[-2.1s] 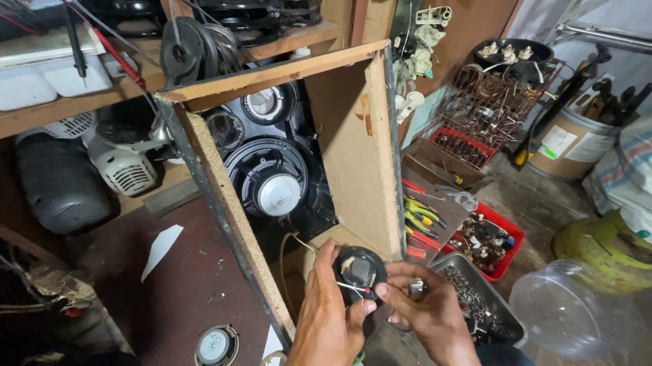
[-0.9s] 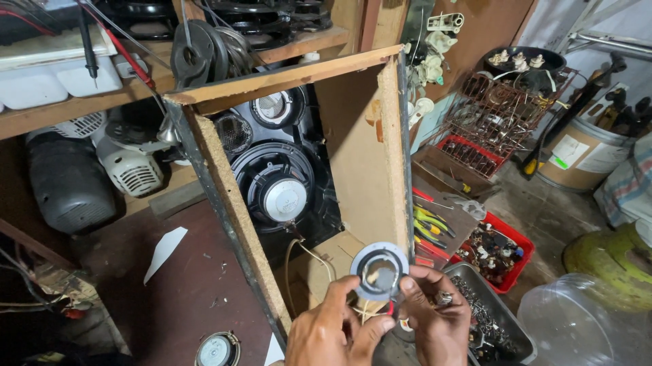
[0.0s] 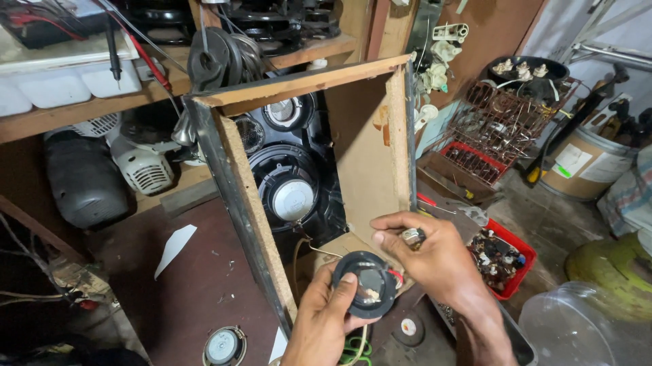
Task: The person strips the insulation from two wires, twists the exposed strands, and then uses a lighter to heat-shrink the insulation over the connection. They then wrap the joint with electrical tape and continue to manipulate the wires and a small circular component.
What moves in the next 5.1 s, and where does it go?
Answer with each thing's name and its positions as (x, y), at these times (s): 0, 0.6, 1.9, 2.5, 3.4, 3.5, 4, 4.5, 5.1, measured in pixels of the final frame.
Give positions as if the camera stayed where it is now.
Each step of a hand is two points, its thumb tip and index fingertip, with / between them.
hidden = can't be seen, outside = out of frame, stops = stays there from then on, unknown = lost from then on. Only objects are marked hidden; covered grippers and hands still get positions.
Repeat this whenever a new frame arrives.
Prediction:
lighter with metal top: (412, 237) (425, 307) (422, 302) (419, 332) (426, 337) (426, 332) (413, 325) (415, 318) (424, 314)
cream two-strand speaker wire: (322, 251) (324, 248) (338, 243) (340, 243) (336, 244) (337, 244) (344, 239) stops
left hand: (351, 272)/(358, 260) (364, 282)/(350, 252) (380, 293)/(361, 269) (378, 300)/(356, 274) (374, 301)/(359, 268) (375, 296)/(359, 267) (381, 288)/(369, 261) (380, 287)/(369, 261) (391, 293)/(376, 257)
right hand: (374, 238)/(371, 230) (391, 296)/(389, 285) (380, 296)/(378, 289) (388, 301)/(384, 293) (385, 297)/(396, 295) (387, 296)/(395, 282) (402, 302)/(393, 276) (394, 291)/(389, 275) (398, 288)/(391, 281)

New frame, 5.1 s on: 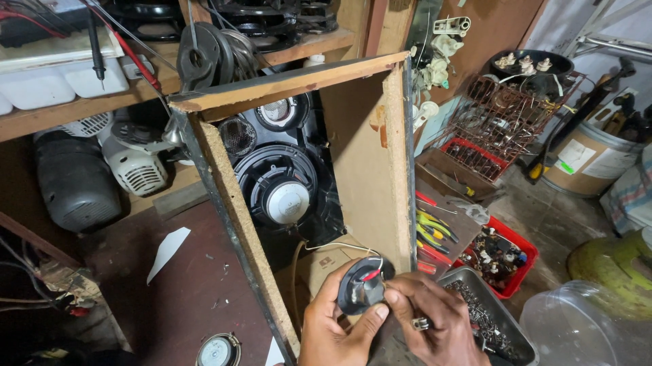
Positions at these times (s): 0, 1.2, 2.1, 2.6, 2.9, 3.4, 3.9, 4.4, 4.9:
small round black tweeter: (366, 285) (360, 284) (359, 291) (362, 295) (364, 304) (365, 304) (366, 305) (367, 305) (364, 301)
lighter with metal top: (422, 323) (443, 308) (445, 296) (445, 309) (431, 325) (434, 324) (416, 335) (446, 336) (447, 321)
left hand: (386, 301)/(372, 262) (377, 295)/(356, 261) (377, 304)/(368, 269) (372, 303)/(361, 268) (366, 280)/(368, 274) (364, 283)/(369, 277) (370, 287)/(374, 279) (349, 275)/(361, 271) (360, 282)/(363, 274)
right hand: (394, 296)/(388, 287) (399, 291)/(394, 278) (398, 285)/(394, 280) (396, 296)/(393, 289) (397, 307)/(389, 301) (390, 309)/(387, 303) (392, 325)/(394, 315) (408, 311)/(408, 319) (393, 304)/(403, 267)

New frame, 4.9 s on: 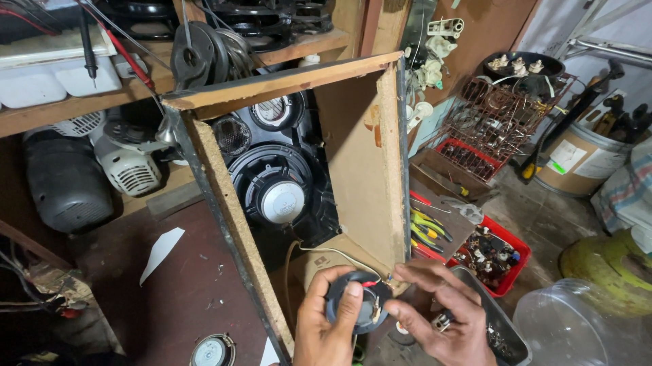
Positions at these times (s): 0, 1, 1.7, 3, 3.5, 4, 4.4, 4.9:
small round black tweeter: (360, 302) (361, 333) (364, 332) (360, 322) (359, 294) (360, 298) (368, 301) (370, 303)
lighter with metal top: (442, 321) (433, 298) (423, 300) (422, 317) (404, 300) (414, 306) (430, 292) (416, 305)
cream two-strand speaker wire: (332, 250) (331, 255) (327, 251) (330, 234) (318, 217) (312, 221) (317, 224) (321, 229)
left hand: (356, 283)/(359, 275) (379, 297)/(377, 295) (351, 271)/(375, 276) (356, 269)/(358, 284) (347, 269)/(350, 241) (357, 273)/(366, 262) (359, 273)/(367, 269) (361, 275)/(369, 268)
right hand: (389, 305)/(398, 268) (393, 271)/(383, 275) (378, 280)/(374, 282) (385, 292)/(379, 283) (374, 276)/(367, 269) (379, 282)/(374, 274) (394, 272)/(391, 272) (385, 283)/(377, 279)

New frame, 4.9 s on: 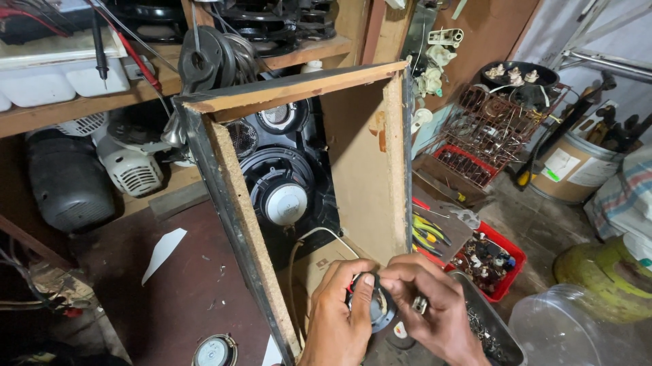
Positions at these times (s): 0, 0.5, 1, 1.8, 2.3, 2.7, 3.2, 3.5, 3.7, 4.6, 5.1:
small round black tweeter: (374, 303) (372, 301) (375, 298) (378, 303) (379, 307) (381, 308) (378, 299) (377, 294) (378, 302) (368, 316) (382, 322)
lighter with metal top: (420, 305) (448, 272) (401, 291) (394, 291) (392, 293) (394, 293) hidden hidden hidden (451, 274) hidden
left hand: (366, 275)/(373, 268) (362, 272)/(368, 265) (368, 275)/(373, 266) (369, 279)/(375, 271) (367, 279)/(375, 272) (368, 279)/(375, 272) (365, 283)/(375, 283) (365, 286)/(378, 283) (369, 284)/(380, 287) (356, 280)/(362, 275) (370, 284)/(374, 276)
right hand: (389, 283)/(381, 279) (424, 277)/(431, 261) (403, 293)/(390, 275) (399, 291)/(400, 280) (400, 293)/(401, 281) (400, 293)/(403, 280) (437, 294)/(430, 288) (388, 278)/(389, 256) (384, 274)/(382, 273) (438, 280)/(436, 263) (436, 240)/(424, 235)

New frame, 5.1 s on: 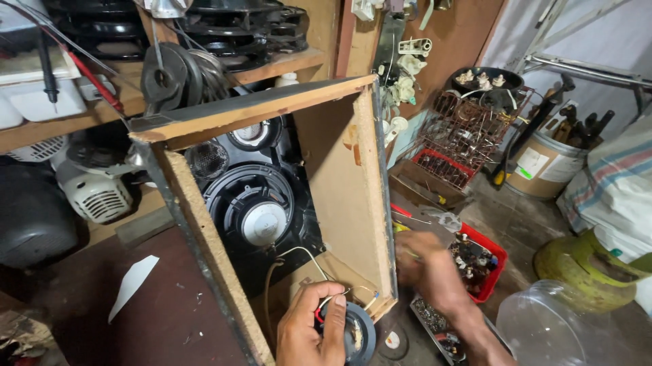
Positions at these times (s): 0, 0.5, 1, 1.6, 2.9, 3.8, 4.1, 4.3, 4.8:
small round black tweeter: (350, 332) (353, 334) (352, 333) (352, 335) (384, 330) (353, 336) (352, 334) (348, 328) (339, 318)
cream two-strand speaker wire: (304, 249) (304, 251) (304, 251) (301, 254) (335, 240) (300, 253) (298, 253) (291, 253) (283, 252)
left hand: (337, 295)/(342, 286) (341, 296)/(347, 290) (343, 297)/(350, 292) (343, 299)/(350, 293) (376, 299)/(378, 287) (342, 300)/(348, 292) (339, 300)/(345, 291) (334, 298)/(338, 287) (326, 297)/(330, 286)
right hand: (404, 245)/(393, 241) (375, 312)/(363, 290) (375, 287)/(392, 301) (376, 314)/(366, 295) (418, 302)/(415, 291) (376, 309)/(374, 284) (371, 302)/(376, 311) (370, 301)/(364, 296) (352, 308)/(348, 297)

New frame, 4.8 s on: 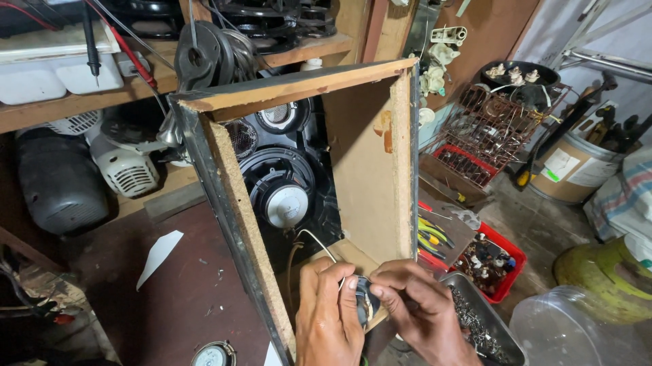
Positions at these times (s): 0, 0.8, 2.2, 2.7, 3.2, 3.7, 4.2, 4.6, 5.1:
small round black tweeter: (363, 300) (355, 299) (358, 301) (360, 289) (368, 283) stops
cream two-strand speaker wire: (309, 232) (319, 231) (324, 238) (316, 230) (312, 238) (314, 240) (320, 238) (330, 233) (331, 232)
left hand: (350, 278)/(354, 268) (353, 289)/(354, 282) (357, 296)/(359, 281) (357, 288)/(357, 272) (359, 276)/(359, 266) (359, 282)/(364, 278) (370, 281)/(370, 276) (373, 280)/(369, 273) (371, 281)/(360, 286)
right hand: (375, 292)/(371, 281) (378, 289)/(374, 285) (393, 306)/(386, 298) (385, 300)/(383, 291) (394, 291)/(389, 282) (395, 294)/(392, 290) (394, 293)/(394, 283) (394, 286)/(393, 280) (391, 281)/(390, 285)

